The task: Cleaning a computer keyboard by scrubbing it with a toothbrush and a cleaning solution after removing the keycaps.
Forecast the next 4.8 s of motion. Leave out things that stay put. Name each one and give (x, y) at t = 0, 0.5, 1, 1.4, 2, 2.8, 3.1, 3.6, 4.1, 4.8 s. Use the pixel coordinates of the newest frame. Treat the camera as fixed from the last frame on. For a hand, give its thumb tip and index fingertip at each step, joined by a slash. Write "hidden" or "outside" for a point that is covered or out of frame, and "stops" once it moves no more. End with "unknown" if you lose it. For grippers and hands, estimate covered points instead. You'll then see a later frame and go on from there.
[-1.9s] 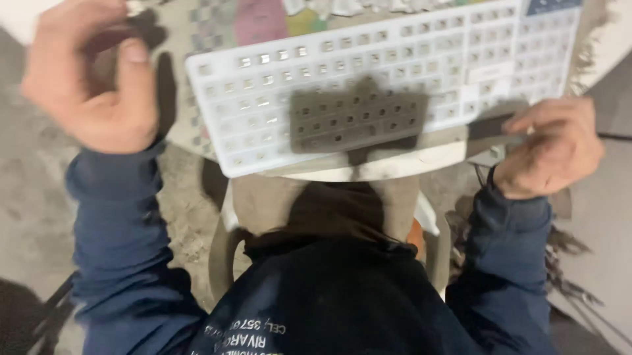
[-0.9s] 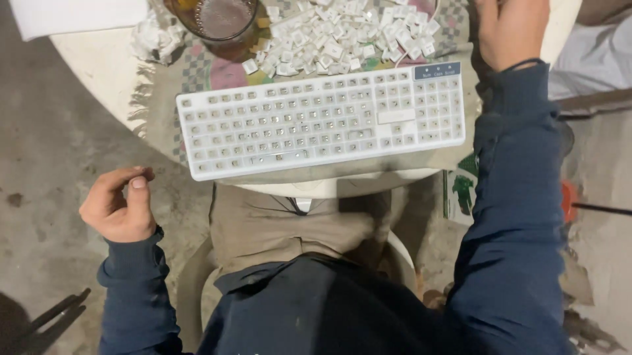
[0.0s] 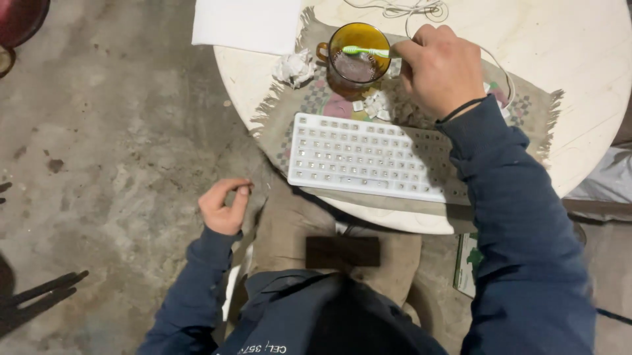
green and white toothbrush: (380, 53) (372, 56) (371, 46) (372, 41) (317, 49) (262, 63) (257, 60) (261, 51) (299, 34) (287, 60)
amber glass mug: (357, 56) (357, 56) (357, 56) (354, 43) (300, 50) (243, 58) (243, 56) (239, 56) (250, 64) (250, 64)
left hand: (244, 185)/(246, 181) (285, 207)/(288, 202) (257, 163)/(259, 154) (350, 78)/outside (301, 88)/(288, 23) (259, 92)/(221, 25) (263, 89)/(217, 24) (257, 93)/(209, 27) (235, 114)/(180, 68) (252, 201)/(247, 184)
right hand: (412, 59)/(404, 52) (389, 53)/(397, 49) (392, 47)/(397, 43) (392, 43)/(395, 43) (349, 54)/(345, 46) (286, 69)/(285, 59) (273, 61)/(277, 51) (276, 43)/(278, 38) (306, 43)/(308, 33) (317, 50)/(325, 47)

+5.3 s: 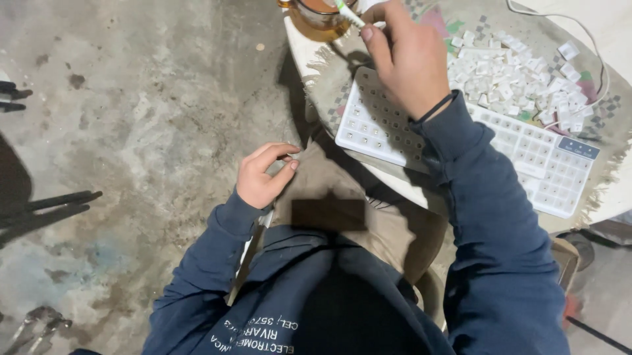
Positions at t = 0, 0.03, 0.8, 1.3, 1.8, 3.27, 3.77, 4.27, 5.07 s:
green and white toothbrush: (354, 18) (347, 24) (269, 122) (319, 72) hidden hidden hidden hidden (259, 126)
amber glass mug: (321, 8) (321, 8) hidden hidden (297, 0) (280, 13) (286, 19) hidden hidden
left hand: (293, 163)/(295, 150) (293, 164)/(295, 151) (242, 169)/(218, 186) (273, 158)/(276, 169) (313, 18)/(306, 4) (300, 27)/(298, 20) (300, 44)/(276, 17) unknown
right hand: (368, 33)/(371, 27) (361, 40)/(363, 34) (298, 147)/(286, 127) (352, 101)/(338, 72) outside outside unknown

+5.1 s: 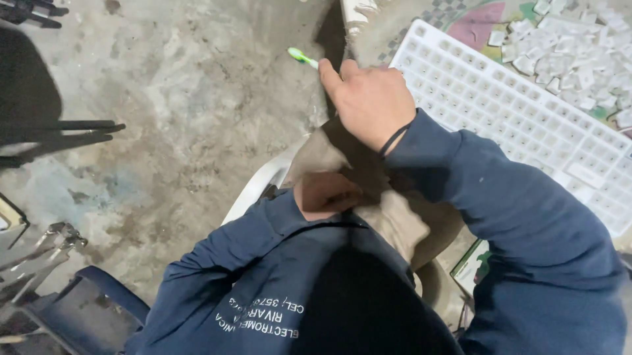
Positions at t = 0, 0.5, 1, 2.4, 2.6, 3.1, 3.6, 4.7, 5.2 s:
green and white toothbrush: (314, 64) (301, 59) (420, 102) (418, 90) (446, 107) (442, 108) (478, 134) (515, 163) (525, 171)
left hand: (350, 200)/(355, 190) (351, 206)/(356, 197) (334, 185)/(339, 174) (363, 132)/(361, 78) (365, 130)/(358, 75) (369, 126)/(348, 64) (368, 130)/(339, 53) (373, 124)/(343, 54) (372, 123)/(342, 57)
right hand: (344, 87)/(318, 52) (341, 89)/(316, 50) (449, 125)/(442, 102) (456, 112)/(442, 88) (478, 131)/(463, 103) (474, 128)/(459, 102) (506, 154)/(496, 132) (546, 187)/(538, 165) (555, 197)/(546, 178)

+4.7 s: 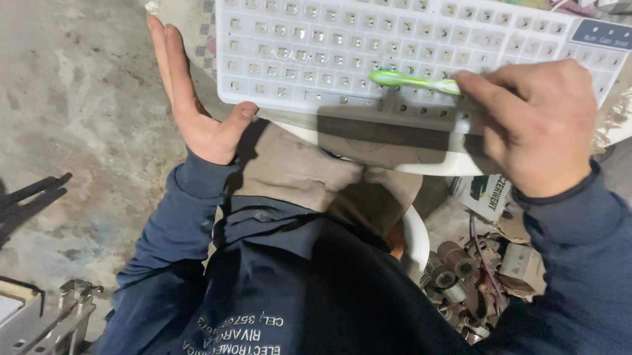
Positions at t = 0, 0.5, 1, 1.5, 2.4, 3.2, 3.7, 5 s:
green and white toothbrush: (439, 86) (457, 88) (455, 87) (460, 88) (462, 91) (405, 77) (438, 79) (448, 96)
left hand: (256, 106)/(171, 39) (255, 105)/(175, 42) (255, 105)/(176, 41) (252, 106)/(172, 45) (250, 107)/(172, 46) (249, 107)/(175, 44) (250, 104)/(172, 45) (261, 119)/(183, 53)
right hand: (486, 102)/(464, 81) (503, 109)/(483, 90) (498, 102)/(476, 86) (501, 106)/(477, 81) (510, 112)/(484, 90) (466, 96)/(436, 72) (493, 102)/(460, 74) (488, 102)/(475, 76)

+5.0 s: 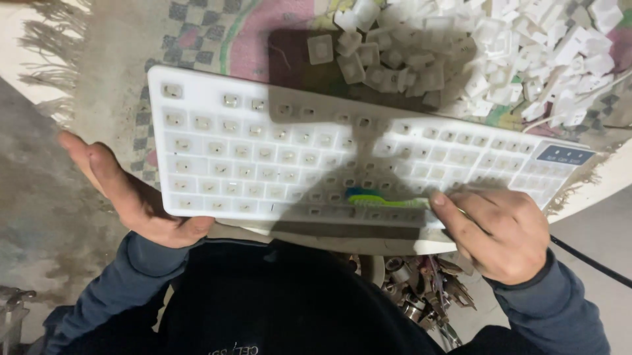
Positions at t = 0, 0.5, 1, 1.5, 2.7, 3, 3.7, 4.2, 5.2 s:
green and white toothbrush: (413, 203) (419, 198) (433, 213) (413, 210) (351, 226) (401, 232) (387, 244) (384, 256) (462, 221)
left hand: (209, 209)/(95, 151) (204, 209)/(94, 149) (200, 214)/(83, 151) (191, 217)/(79, 155) (174, 231)/(59, 175) (178, 231)/(68, 175) (186, 225)/(77, 176) (189, 224)/(81, 180) (189, 217)/(84, 173)
right hand: (450, 213)/(440, 197) (450, 202)/(449, 191) (463, 232)/(454, 211) (443, 230)/(433, 213) (405, 240)/(394, 232) (431, 250)/(419, 242) (428, 266)/(417, 254) (433, 289)/(412, 272) (513, 247)/(484, 229)

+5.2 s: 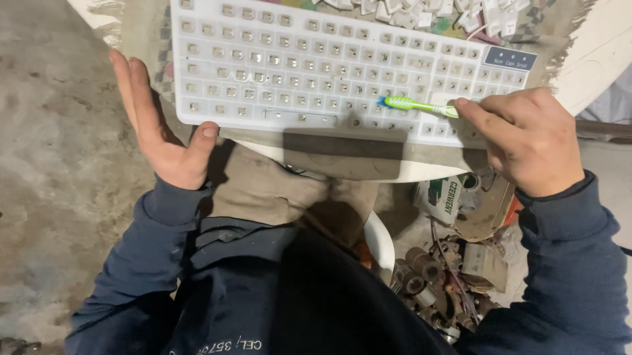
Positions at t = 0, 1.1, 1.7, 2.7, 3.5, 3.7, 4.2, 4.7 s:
green and white toothbrush: (439, 109) (460, 112) (443, 117) (458, 127) (456, 110) (430, 111) (456, 118) (483, 128)
left hand: (212, 123)/(139, 73) (214, 123)/(141, 69) (217, 124)/(144, 67) (207, 123)/(132, 62) (207, 125)/(131, 65) (208, 126)/(129, 64) (202, 133)/(123, 71) (211, 121)/(140, 59)
right hand: (490, 127)/(456, 102) (491, 127)/(479, 105) (483, 142)/(470, 112) (490, 153)/(478, 124) (490, 120)/(476, 100) (477, 129)/(465, 105) (493, 137)/(477, 112) (514, 147)/(506, 127)

